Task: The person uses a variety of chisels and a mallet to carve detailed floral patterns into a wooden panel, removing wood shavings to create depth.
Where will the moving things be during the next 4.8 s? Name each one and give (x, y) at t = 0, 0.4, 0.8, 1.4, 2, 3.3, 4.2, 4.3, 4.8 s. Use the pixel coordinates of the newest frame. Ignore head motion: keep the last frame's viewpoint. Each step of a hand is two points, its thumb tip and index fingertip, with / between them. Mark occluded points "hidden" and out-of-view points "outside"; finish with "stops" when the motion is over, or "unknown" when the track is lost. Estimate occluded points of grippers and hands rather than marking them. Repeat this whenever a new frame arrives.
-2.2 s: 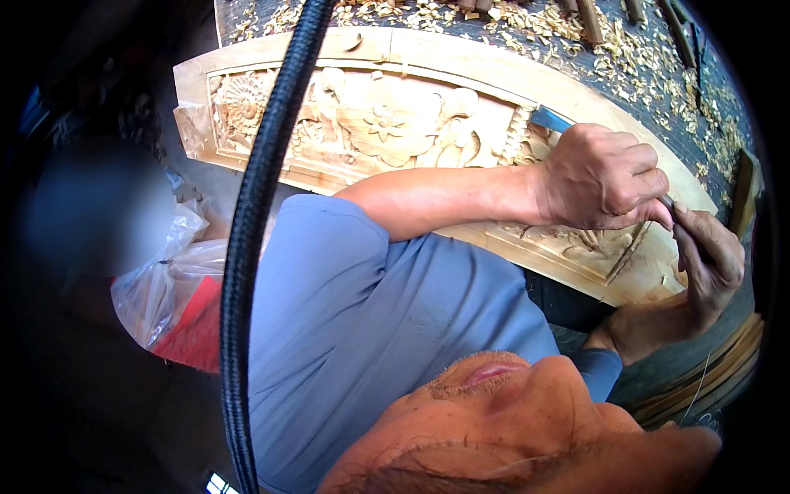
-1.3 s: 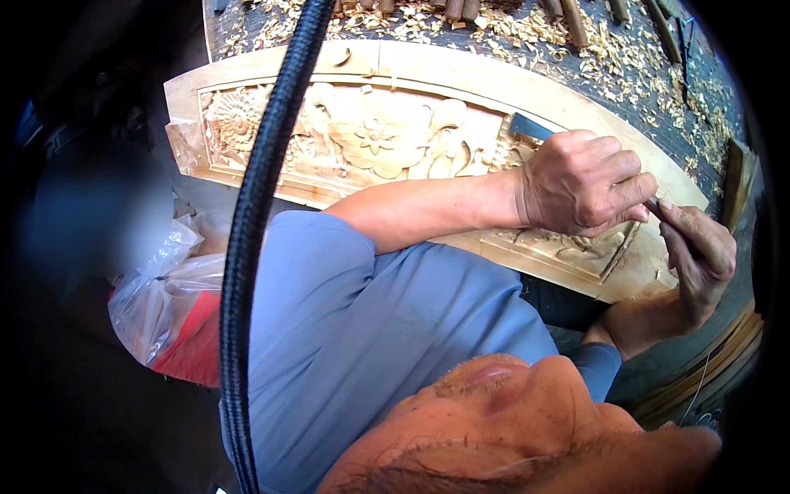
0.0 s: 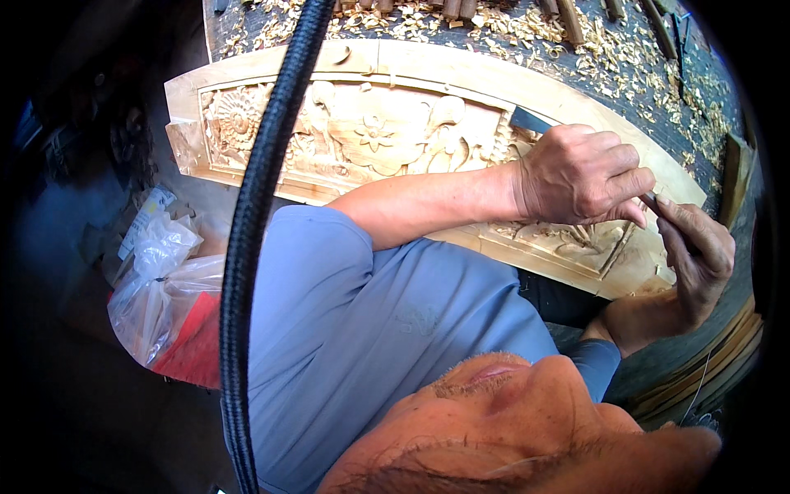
wide flat chisel with wooden handle: (537, 125) (544, 125) (542, 125) (528, 125) (549, 130) (545, 126) (535, 123) (535, 123) (606, 115)
left hand: (639, 225)/(639, 180) (640, 232)/(654, 186) (645, 221)/(639, 183) (637, 209)/(632, 179) (635, 244)/(661, 195) (636, 244)/(655, 191) (639, 182)/(621, 177) (638, 179)/(619, 175) (641, 220)/(664, 219)
right hand: (663, 223)/(663, 193) (667, 225)/(667, 194) (664, 220)/(666, 194) (653, 214)/(656, 189) (669, 234)/(670, 203) (667, 230)/(667, 198) (651, 211)/(655, 185) (648, 208)/(652, 183) (681, 207)/(685, 179)

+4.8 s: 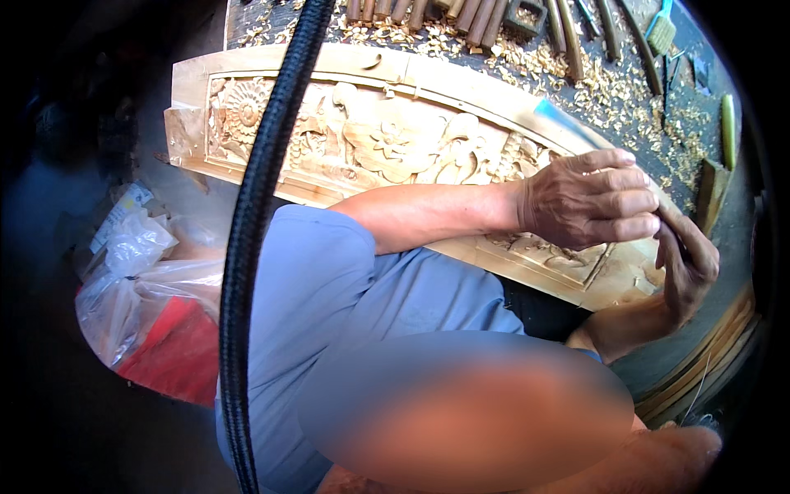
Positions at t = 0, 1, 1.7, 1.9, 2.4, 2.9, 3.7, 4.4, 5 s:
wide flat chisel with wooden handle: (599, 143) (593, 26) (713, 182) (649, 187) (534, 146) (535, 142) (533, 141) (533, 141) (522, 138)
left hand: (628, 231)/(649, 227) (617, 211)/(618, 210) (512, 146)/(500, 74) (390, 96)/(347, 63) (611, 227)/(633, 198) (616, 224)/(630, 193) (615, 226)/(627, 198) (614, 228)/(621, 199) (613, 228)/(604, 194)
right hand: (662, 222)/(666, 197) (617, 29)/(621, 28) (693, 231)/(686, 211) (654, 221)/(657, 198) (634, 234)/(637, 206) (643, 227)/(643, 202) (641, 234)/(640, 207) (638, 235)/(640, 210) (630, 228)/(632, 201)

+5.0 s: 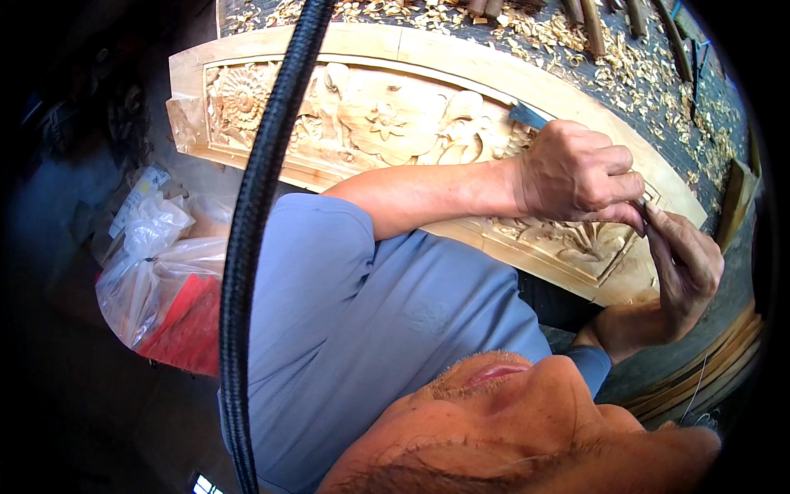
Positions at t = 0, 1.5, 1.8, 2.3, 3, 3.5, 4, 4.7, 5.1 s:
wide flat chisel with wooden handle: (535, 120) (543, 123) (536, 120) (534, 117) (549, 126) (541, 122) (536, 117) (507, 107) (545, 123)
left hand: (631, 227)/(624, 189) (631, 236)/(644, 192) (633, 232)/(631, 189) (627, 211)/(630, 188) (627, 238)/(653, 201) (634, 240)/(635, 190) (645, 212)/(627, 182) (628, 163)/(604, 164) (634, 232)/(641, 195)
right hand: (649, 229)/(653, 201) (653, 233)/(658, 204) (654, 226)/(658, 196) (647, 221)/(651, 194) (658, 237)/(661, 210) (655, 228)/(659, 199) (653, 218)/(657, 193) (633, 203)/(636, 179) (654, 230)/(659, 206)

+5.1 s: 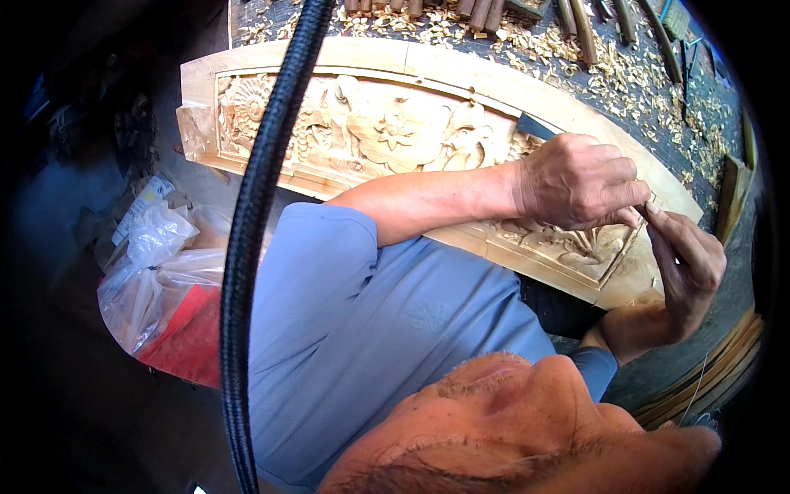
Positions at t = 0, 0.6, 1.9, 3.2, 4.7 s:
wide flat chisel with wooden handle: (542, 131) (537, 130) (525, 124) (526, 124) (531, 126)
left hand: (631, 230)/(636, 194) (637, 211)/(621, 187) (624, 178)/(606, 178) (641, 208)/(627, 172) (640, 203)/(626, 179)
right hand: (650, 227)/(654, 202) (643, 220)/(649, 201) (635, 217)/(639, 189) (647, 207)/(649, 184) (654, 208)/(654, 182)

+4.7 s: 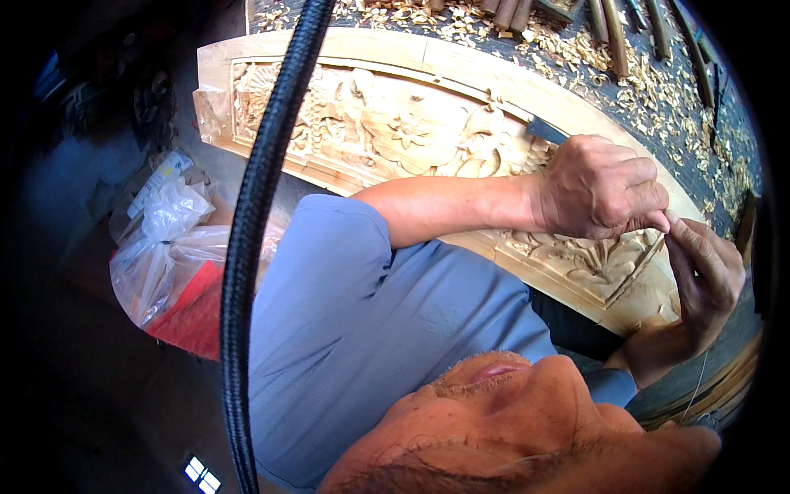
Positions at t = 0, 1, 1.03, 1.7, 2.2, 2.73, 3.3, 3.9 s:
wide flat chisel with wooden handle: (553, 135) (547, 130) (545, 129) (524, 120) (541, 127) (539, 127) (523, 119) (545, 133)
left hand: (657, 231)/(646, 203) (663, 221)/(644, 196) (663, 218)/(643, 195) (644, 178)/(621, 179) (658, 210)/(636, 192) (648, 194)/(627, 191) (644, 174)/(613, 177) (653, 233)/(639, 202)
right hand: (671, 237)/(675, 212) (668, 230)/(671, 206) (668, 229)/(670, 205) (651, 215)/(652, 192) (662, 230)/(666, 207) (656, 230)/(660, 207) (647, 218)/(648, 193) (662, 238)/(666, 215)

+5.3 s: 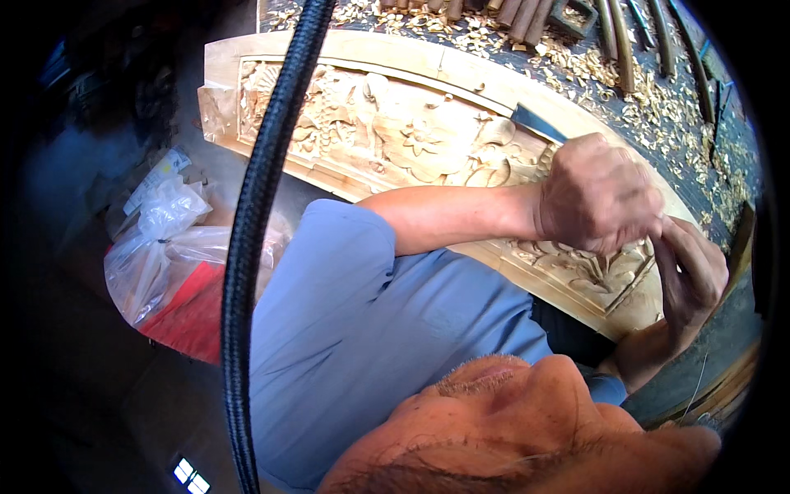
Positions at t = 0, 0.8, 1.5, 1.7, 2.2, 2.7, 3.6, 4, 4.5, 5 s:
wide flat chisel with wooden handle: (547, 130) (629, 196) (576, 160) (573, 156) (572, 155) (569, 155) (570, 156) (568, 153) (563, 147) (578, 161)
left hand: (654, 234)/(641, 206) (631, 312)/(646, 273) (648, 270)/(653, 240) (646, 265)/(651, 236) (649, 265)/(647, 233) (650, 260)/(640, 232) (648, 270)/(648, 234) (652, 260)/(641, 230) (651, 252)/(639, 220) (642, 286)/(649, 243)
right hand: (659, 235)/(665, 217) (657, 261)/(663, 246) (664, 279)/(671, 254) (664, 276)/(669, 252) (665, 277)/(670, 252) (660, 273)/(667, 250) (664, 271)/(670, 248) (660, 268)/(666, 246) (658, 254)/(664, 229) (653, 277)/(663, 258)

